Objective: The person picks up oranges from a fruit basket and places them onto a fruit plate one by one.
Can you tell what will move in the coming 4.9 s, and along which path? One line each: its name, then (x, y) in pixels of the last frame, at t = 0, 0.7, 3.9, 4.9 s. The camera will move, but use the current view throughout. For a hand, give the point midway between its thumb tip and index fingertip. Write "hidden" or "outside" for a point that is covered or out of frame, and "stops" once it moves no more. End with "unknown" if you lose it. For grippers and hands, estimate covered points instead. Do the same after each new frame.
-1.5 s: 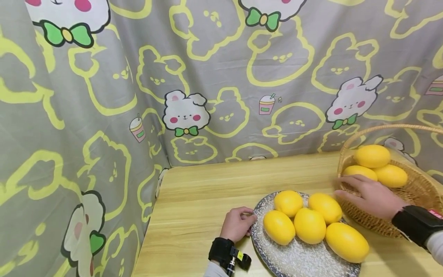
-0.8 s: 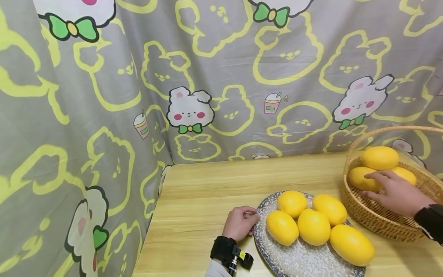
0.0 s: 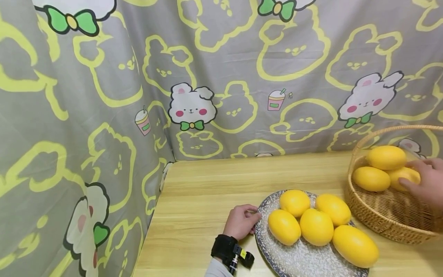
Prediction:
right hand: (412, 169) (399, 154) unknown

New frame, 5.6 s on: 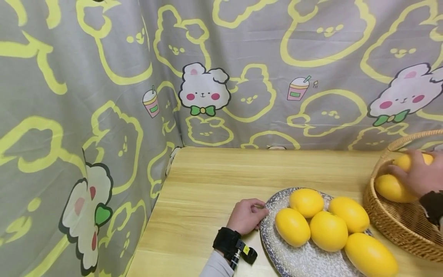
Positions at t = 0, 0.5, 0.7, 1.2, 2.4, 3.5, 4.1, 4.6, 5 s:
yellow oval orange: (413, 164) (413, 164) (415, 165) (412, 172) (423, 177) (408, 186) (402, 192) (395, 194) (385, 198)
right hand: (409, 157) (408, 158) (408, 159) (409, 168) (415, 172) (401, 179) (389, 187) (383, 190) (376, 195)

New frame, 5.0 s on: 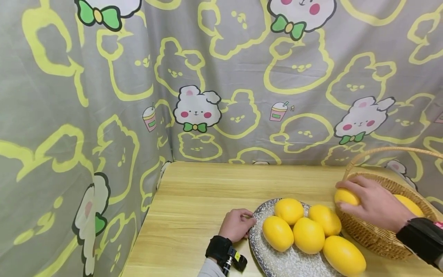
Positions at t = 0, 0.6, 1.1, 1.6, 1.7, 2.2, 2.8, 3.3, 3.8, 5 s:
yellow oval orange: (350, 199) (336, 203) (325, 211) (320, 217) (318, 219) (314, 229) (313, 239) (312, 248) (312, 255) (313, 265)
right hand: (343, 197) (328, 201) (317, 208) (311, 219) (310, 221) (306, 233) (304, 243) (303, 255) (301, 262) outside

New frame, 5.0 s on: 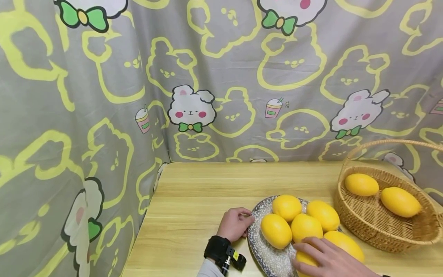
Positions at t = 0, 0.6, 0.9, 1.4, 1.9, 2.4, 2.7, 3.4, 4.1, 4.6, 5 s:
yellow oval orange: (311, 262) (312, 266) (313, 267) (320, 266) stops
right hand: outside outside outside outside outside outside outside (314, 275) (333, 239) (350, 223) (357, 215)

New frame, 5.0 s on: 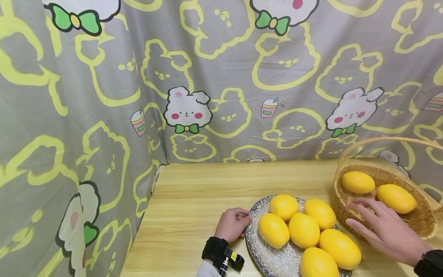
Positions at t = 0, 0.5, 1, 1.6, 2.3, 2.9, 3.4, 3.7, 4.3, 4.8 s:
yellow oval orange: (397, 199) (397, 199) (397, 199) (394, 196) (394, 195) (392, 194) (390, 194) (389, 194) (387, 198) (384, 203)
right hand: (353, 213) (363, 207) (377, 198) (389, 192) (395, 189) (388, 192) (385, 193) (384, 195) (383, 199) (380, 203)

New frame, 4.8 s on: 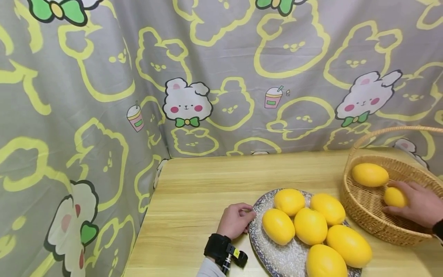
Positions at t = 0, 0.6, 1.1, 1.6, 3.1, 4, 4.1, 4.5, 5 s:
yellow oval orange: (399, 199) (395, 202) (394, 201) (395, 201) (394, 201) (399, 201) (399, 201) (394, 196) (371, 200)
right hand: (394, 198) (386, 202) (386, 200) (386, 200) (388, 200) (390, 198) (390, 198) (383, 192) (360, 196)

